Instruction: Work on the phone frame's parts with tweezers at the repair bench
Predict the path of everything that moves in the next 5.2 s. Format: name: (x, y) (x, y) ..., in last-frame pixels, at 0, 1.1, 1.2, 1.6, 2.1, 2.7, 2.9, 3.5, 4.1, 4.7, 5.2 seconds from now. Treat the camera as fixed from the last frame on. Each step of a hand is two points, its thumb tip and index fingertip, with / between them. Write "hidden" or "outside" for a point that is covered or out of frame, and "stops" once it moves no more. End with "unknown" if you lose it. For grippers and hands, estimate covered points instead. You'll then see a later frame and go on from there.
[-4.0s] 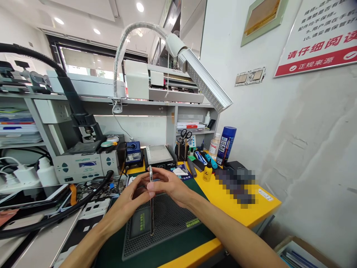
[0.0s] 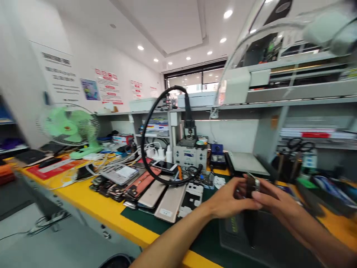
silver phone frame: (252, 208) (260, 214) (261, 216) (262, 215) (261, 214) (259, 212) stops
right hand: (253, 188)/(243, 177) (258, 197)/(246, 178) (260, 200)/(247, 179) (265, 214)/(248, 181) (259, 202)/(247, 180) (260, 208)/(246, 177) (257, 203)/(246, 177) (260, 209)/(245, 178) (258, 212)/(244, 178) (257, 206)/(246, 180) (256, 196)/(246, 180)

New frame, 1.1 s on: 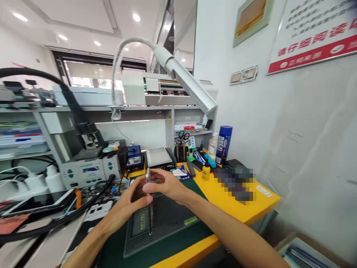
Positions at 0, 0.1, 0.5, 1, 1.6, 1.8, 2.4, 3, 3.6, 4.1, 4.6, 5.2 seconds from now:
silver phone frame: (150, 202) (151, 202) (152, 201) (151, 201) (150, 200) (150, 200) (151, 199) (149, 199) (149, 201) (149, 201) (150, 198) (151, 192)
left hand: (153, 190)/(154, 175) (153, 189)/(153, 174) (155, 193)/(152, 172) (155, 191)/(152, 172) (155, 192)/(153, 174) (155, 194)/(154, 174) (155, 194)/(153, 173) (155, 198)/(154, 174) (154, 193)/(154, 173) (155, 191)/(155, 174) stops
right hand: (143, 190)/(142, 174) (144, 191)/(142, 175) (146, 202)/(141, 176) (144, 193)/(142, 176) (145, 198)/(143, 173) (144, 195)/(143, 173) (145, 199)/(142, 174) (144, 202)/(141, 175) (144, 197)/(143, 175) (144, 188)/(143, 175) stops

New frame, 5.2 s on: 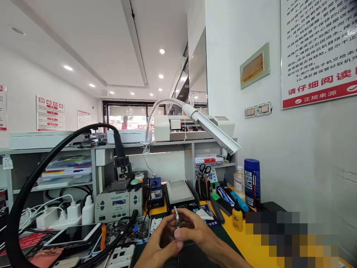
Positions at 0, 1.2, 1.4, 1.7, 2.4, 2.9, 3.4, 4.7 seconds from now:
silver phone frame: (178, 238) (178, 239) (178, 242) (178, 244) (177, 251) stops
left hand: (180, 236)/(180, 217) (180, 237)/(182, 214) (181, 238)/(183, 216) (181, 239)/(183, 215) (180, 239)/(182, 214) (182, 245)/(181, 215) (182, 250)/(181, 215) (181, 237)/(182, 215)

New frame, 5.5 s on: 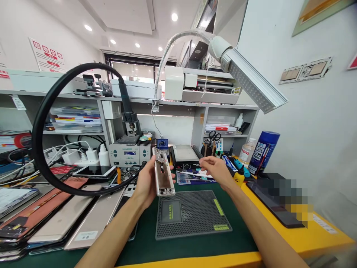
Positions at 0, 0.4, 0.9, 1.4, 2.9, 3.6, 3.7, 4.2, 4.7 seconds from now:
silver phone frame: (163, 173) (160, 173) (163, 179) (166, 183) (180, 194) stops
metal tweezers: (192, 175) (193, 175) (202, 170) (211, 160) (203, 188) (207, 188) (208, 187) (206, 189) (205, 195)
left hand: (158, 157)/(169, 162) (153, 157)/(169, 158) (153, 155)/(178, 168) (163, 162)/(183, 175) (189, 190)/(188, 186) (189, 187)/(191, 185) (190, 187)/(193, 187) (190, 190)/(197, 188) (189, 192)/(193, 187)
right hand: (199, 161)/(198, 161) (191, 181)/(191, 177) (196, 164)/(192, 161) (202, 155)/(201, 154) (198, 191)/(191, 185) (201, 189)/(193, 189) (202, 189)/(196, 187) (202, 191)/(194, 192) (200, 201)/(197, 193)

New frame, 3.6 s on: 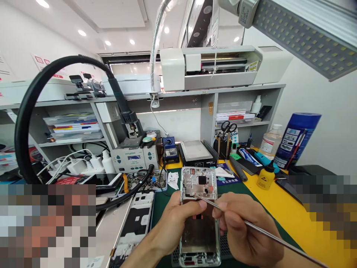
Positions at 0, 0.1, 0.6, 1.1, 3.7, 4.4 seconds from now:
silver phone frame: (200, 216) (199, 217) (199, 218) (199, 217) (192, 210) (183, 203)
metal tweezers: (245, 222) (248, 222) (245, 227) (239, 224) (284, 202) (239, 161)
left hand: (208, 204)/(210, 200) (210, 205)/(214, 203) (211, 211)/(221, 206) (209, 213)/(214, 204) (200, 195)/(212, 194) (188, 186)/(193, 186)
right hand: (229, 214)/(217, 214) (232, 214)/(222, 212) (234, 224)/(220, 220) (228, 226)/(222, 218) (270, 189)/(247, 192) (228, 164)/(231, 168)

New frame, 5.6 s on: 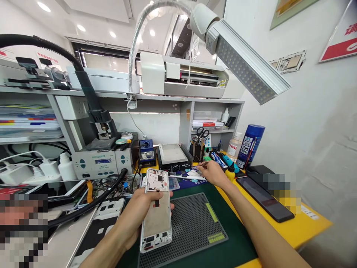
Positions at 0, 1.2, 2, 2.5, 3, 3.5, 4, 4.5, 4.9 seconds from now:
silver phone frame: (157, 209) (162, 210) (162, 210) (163, 210) (166, 207) stops
metal tweezers: (205, 165) (192, 167) (194, 169) (207, 167) (191, 195) (190, 202) (189, 201) (185, 199) (185, 200)
small metal cover plate: hidden (179, 177) (163, 187) (163, 187) (166, 189) stops
left hand: (164, 192)/(170, 192) (171, 192)/(178, 192) (172, 188)/(181, 195) (173, 188)/(181, 196) (178, 191)/(186, 198) (178, 194)/(172, 203) (176, 192)/(180, 193) (175, 192)/(176, 192) (177, 190)/(180, 196)
right hand: (195, 167)/(197, 165) (186, 164)/(185, 169) (188, 166)/(183, 174) (195, 166)/(187, 170) (188, 194)/(178, 194) (185, 199)/(174, 195) (185, 201)/(174, 195) (185, 198)/(174, 194) (185, 202)/(173, 195)

